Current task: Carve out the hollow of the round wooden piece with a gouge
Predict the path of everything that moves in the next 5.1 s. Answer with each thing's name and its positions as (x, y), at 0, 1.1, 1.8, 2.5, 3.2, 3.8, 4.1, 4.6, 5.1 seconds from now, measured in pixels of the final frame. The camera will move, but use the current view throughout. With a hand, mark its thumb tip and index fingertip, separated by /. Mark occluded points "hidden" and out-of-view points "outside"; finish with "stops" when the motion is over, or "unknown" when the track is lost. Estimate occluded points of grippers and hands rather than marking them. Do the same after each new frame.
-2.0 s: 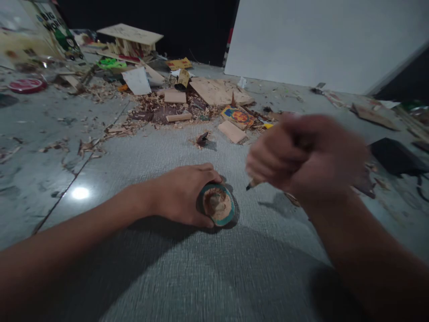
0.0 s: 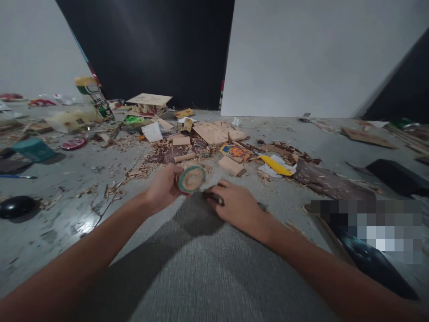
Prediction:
round wooden piece with teal rim: (192, 179) (197, 184) (191, 178) (190, 180) (191, 184) (190, 184) (191, 187) (195, 192) (196, 200)
wooden-handled carving gouge: (221, 200) (268, 170) (240, 188) (229, 196) (225, 196) (233, 188) (231, 190) (232, 190) (230, 195)
left hand: (189, 169)/(206, 173) (188, 164)/(218, 166) (177, 163)/(200, 154) (189, 162)/(205, 159) (191, 164)/(209, 167) (184, 160)/(213, 163) (188, 165)/(215, 173) (196, 162)/(226, 175) (200, 173)/(226, 195)
right hand: (212, 199)/(207, 198) (256, 173)/(252, 169) (242, 191)/(215, 171) (226, 196)/(206, 177) (226, 195)/(208, 175) (230, 189)/(210, 177) (226, 189)/(209, 179) (229, 190)/(211, 180) (225, 196)/(207, 188)

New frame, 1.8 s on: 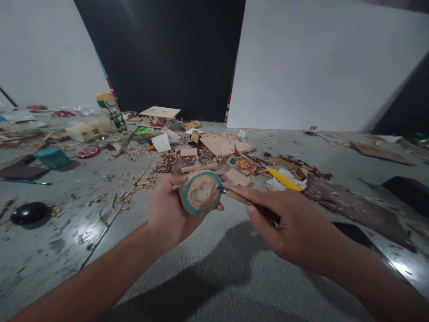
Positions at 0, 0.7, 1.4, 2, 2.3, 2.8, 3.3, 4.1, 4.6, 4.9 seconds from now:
round wooden piece with teal rim: (202, 192) (201, 196) (203, 199) (201, 199) (202, 202) (206, 207) (207, 216) (206, 213) (206, 207) (204, 206)
wooden-handled carving gouge: (251, 205) (241, 213) (236, 212) (244, 205) (243, 206) (244, 207) (242, 212) (243, 220) (245, 213) (239, 221)
left hand: (188, 177)/(211, 169) (201, 177)/(217, 174) (202, 179)/(221, 182) (195, 174)/(225, 178) (199, 179)/(227, 188) (207, 177)/(237, 191) (211, 187)/(238, 212) (214, 189)/(230, 207) (210, 185)/(229, 198) (203, 187)/(226, 189)
right hand: (253, 208)/(226, 186) (238, 213)/(216, 191) (237, 212)/(218, 190) (242, 205)/(221, 192) (238, 206)/(220, 194) (240, 207)/(222, 195) (236, 212)/(218, 203) (241, 217)/(219, 207) (244, 212)/(225, 202) (240, 220)/(218, 208)

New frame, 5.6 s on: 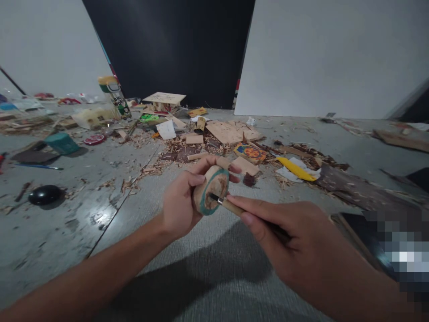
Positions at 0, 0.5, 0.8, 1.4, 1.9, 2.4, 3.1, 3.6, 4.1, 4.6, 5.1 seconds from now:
round wooden piece with teal rim: (211, 190) (207, 190) (210, 190) (216, 200) (211, 194) (206, 180) (205, 180) (204, 180) (208, 184) stops
wooden-handled carving gouge: (249, 216) (239, 216) (239, 205) (251, 208) (237, 207) (244, 192) (247, 209) (256, 202) (257, 195) (256, 196) (252, 198)
left hand: (208, 177)/(228, 170) (203, 181)/(218, 169) (201, 175)/(221, 166) (211, 180)/(238, 182) (205, 173)/(233, 173) (200, 161)/(221, 161) (202, 156)/(222, 157) (202, 158)/(219, 156) (206, 161)/(224, 161) stops
right hand: (245, 213)/(222, 198) (236, 218)/(214, 199) (236, 204)/(214, 190) (250, 210)/(224, 200) (232, 204)/(213, 199) (241, 197)/(227, 180) (246, 210)/(220, 199) (256, 204)/(229, 189) (258, 193)/(233, 179) (256, 197)/(231, 182) (251, 198)/(229, 186)

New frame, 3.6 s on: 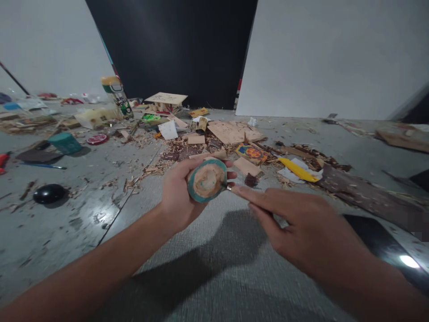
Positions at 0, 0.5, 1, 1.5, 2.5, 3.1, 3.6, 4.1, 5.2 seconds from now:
round wooden piece with teal rim: (207, 180) (210, 184) (210, 183) (209, 183) (213, 184) (212, 187) (216, 189) hidden (213, 188)
wooden-handled carving gouge: (258, 202) (259, 195) (259, 196) (254, 198) (250, 208) (206, 281) (225, 243) (245, 204) (247, 207)
left hand: (205, 158)/(222, 156) (209, 162)/(227, 161) (210, 161)/(228, 162) (209, 162)/(229, 162) (219, 166)/(231, 162) (209, 166)/(224, 169) (214, 166)/(232, 170) unknown
right hand: (258, 204)/(231, 190) (260, 194)/(236, 179) (259, 198)/(234, 182) (254, 199)/(232, 186) (249, 209)/(224, 193) (207, 253)/(206, 284) unknown

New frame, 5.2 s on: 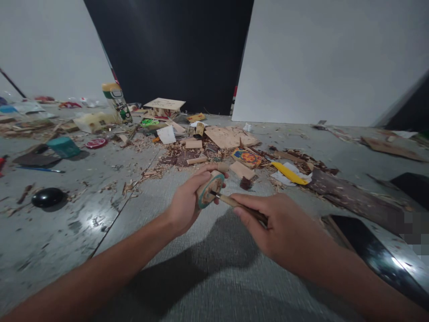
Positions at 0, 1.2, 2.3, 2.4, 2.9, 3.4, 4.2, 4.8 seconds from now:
round wooden piece with teal rim: (210, 191) (212, 194) (209, 193) (211, 195) (212, 195) (216, 198) (215, 205) (213, 195)
wooden-handled carving gouge: (241, 207) (241, 212) (250, 199) (251, 201) (254, 198) (250, 202) (251, 208) (256, 200)
left hand: (213, 173)/(225, 171) (213, 179)/(223, 177) (204, 174)/(219, 172) (205, 174)/(222, 172) (209, 176)/(228, 176) (214, 175)/(236, 180) (221, 184)/(239, 195) (213, 176)/(233, 180)
right hand: (234, 210)/(230, 221) (248, 214)/(222, 200) (253, 204)/(229, 191) (251, 204)/(228, 191) (252, 201)/(228, 189) (250, 205)/(225, 195) (249, 210)/(224, 201) (255, 203)/(230, 189)

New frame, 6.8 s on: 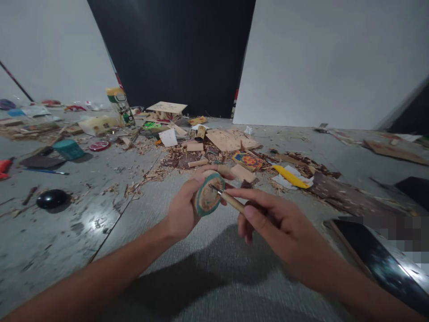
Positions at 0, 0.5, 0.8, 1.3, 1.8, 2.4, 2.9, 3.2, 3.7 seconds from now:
round wooden piece with teal rim: (209, 194) (209, 193) (209, 193) (207, 192) (206, 186) (211, 188) (208, 185) (217, 187) (214, 190)
wooden-handled carving gouge: (241, 209) (236, 209) (236, 210) (238, 205) (248, 197) (250, 196) (250, 198) (252, 197) (248, 211)
left hand: (209, 173)/(228, 175) (209, 174)/(222, 175) (209, 174)/(223, 172) (204, 170)/(223, 171) (200, 167)/(221, 165) (204, 167)/(226, 166) (202, 161)/(223, 165) (208, 171)/(229, 162) (207, 170)/(230, 169)
right hand: (243, 207)/(222, 195) (235, 208)/(219, 195) (234, 214)/(218, 197) (237, 201)/(223, 191) (249, 200)/(229, 189) (249, 198)/(232, 187) (254, 198)/(233, 186) (254, 198)/(235, 187) (250, 210)/(226, 197)

